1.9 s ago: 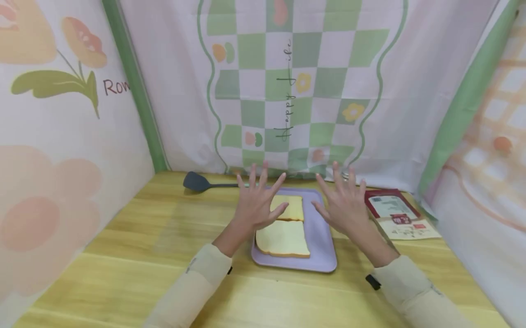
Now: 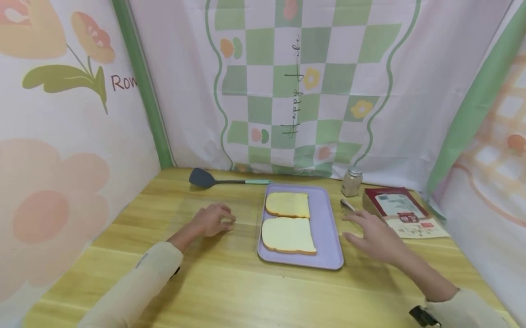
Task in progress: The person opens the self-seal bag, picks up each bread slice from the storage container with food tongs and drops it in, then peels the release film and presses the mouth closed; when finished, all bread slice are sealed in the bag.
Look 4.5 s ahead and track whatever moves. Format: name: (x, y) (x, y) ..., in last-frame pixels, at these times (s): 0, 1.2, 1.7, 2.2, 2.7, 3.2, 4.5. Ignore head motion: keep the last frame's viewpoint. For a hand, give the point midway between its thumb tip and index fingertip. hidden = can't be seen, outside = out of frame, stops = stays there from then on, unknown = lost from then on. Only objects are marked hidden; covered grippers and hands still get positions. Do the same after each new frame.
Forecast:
left hand: (245, 224) (245, 225) (241, 223) (238, 222) (237, 218) (236, 216) (231, 208)
right hand: (353, 226) (288, 228) (265, 228) (258, 236) (252, 236) (250, 231) (248, 233)

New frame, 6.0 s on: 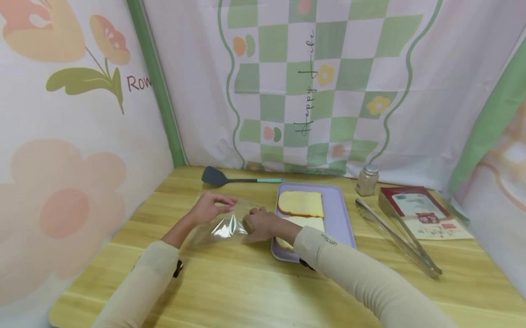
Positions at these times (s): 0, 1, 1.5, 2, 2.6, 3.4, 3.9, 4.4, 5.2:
left hand: (245, 207) (242, 208) (243, 208) (244, 210) (230, 218) (225, 222) (221, 218) (221, 217) (224, 214)
right hand: (253, 231) (267, 232) (267, 229) (264, 222) (265, 229) (268, 232) (265, 228) (262, 223) (263, 224)

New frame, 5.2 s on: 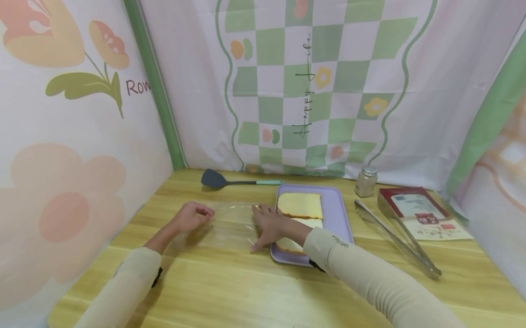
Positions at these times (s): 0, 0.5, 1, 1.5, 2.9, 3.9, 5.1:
metal food tongs: (401, 239) (401, 239) (401, 239) (401, 239) (399, 240) (399, 238) (385, 245)
right hand: (262, 226) (263, 228) (273, 227) (308, 221) (390, 230) (395, 235) (386, 234)

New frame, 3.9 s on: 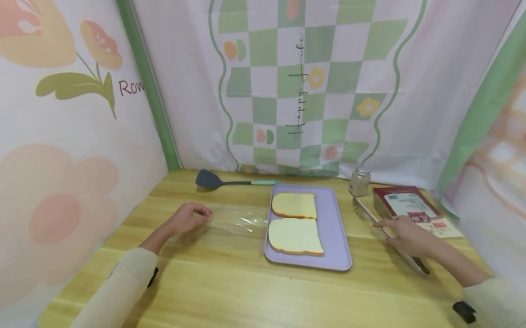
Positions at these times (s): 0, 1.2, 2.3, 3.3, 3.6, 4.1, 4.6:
metal food tongs: (391, 236) (377, 242) (367, 246) (392, 238) (379, 240) (369, 250) (385, 251)
right hand: (388, 233) (379, 232) (369, 236) (397, 234) (386, 232) (377, 242) (391, 241)

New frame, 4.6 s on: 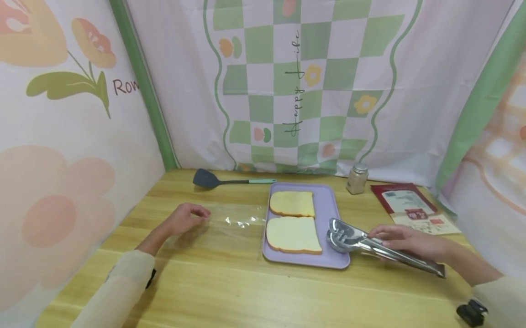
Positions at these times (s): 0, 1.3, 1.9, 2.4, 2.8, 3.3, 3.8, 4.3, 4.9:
metal food tongs: (382, 249) (376, 239) (371, 238) (366, 236) (363, 236) (359, 236) (359, 237) (353, 234) (351, 238)
right hand: (389, 239) (379, 229) (372, 229) (368, 228) (365, 230) (362, 230) (362, 233) (357, 232) (354, 236)

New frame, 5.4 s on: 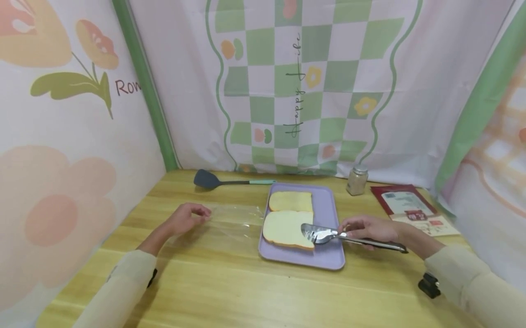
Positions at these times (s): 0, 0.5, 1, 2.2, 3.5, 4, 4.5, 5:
metal food tongs: (352, 240) (342, 237) (325, 238) (295, 238) (274, 235) (268, 234) (268, 235) (272, 233)
pale bread slice: (288, 230) (277, 226) (263, 229) (239, 229) (222, 225) stops
right hand: (354, 236) (344, 233) (327, 233) (298, 233) (278, 229) (272, 229) (272, 230) (275, 227)

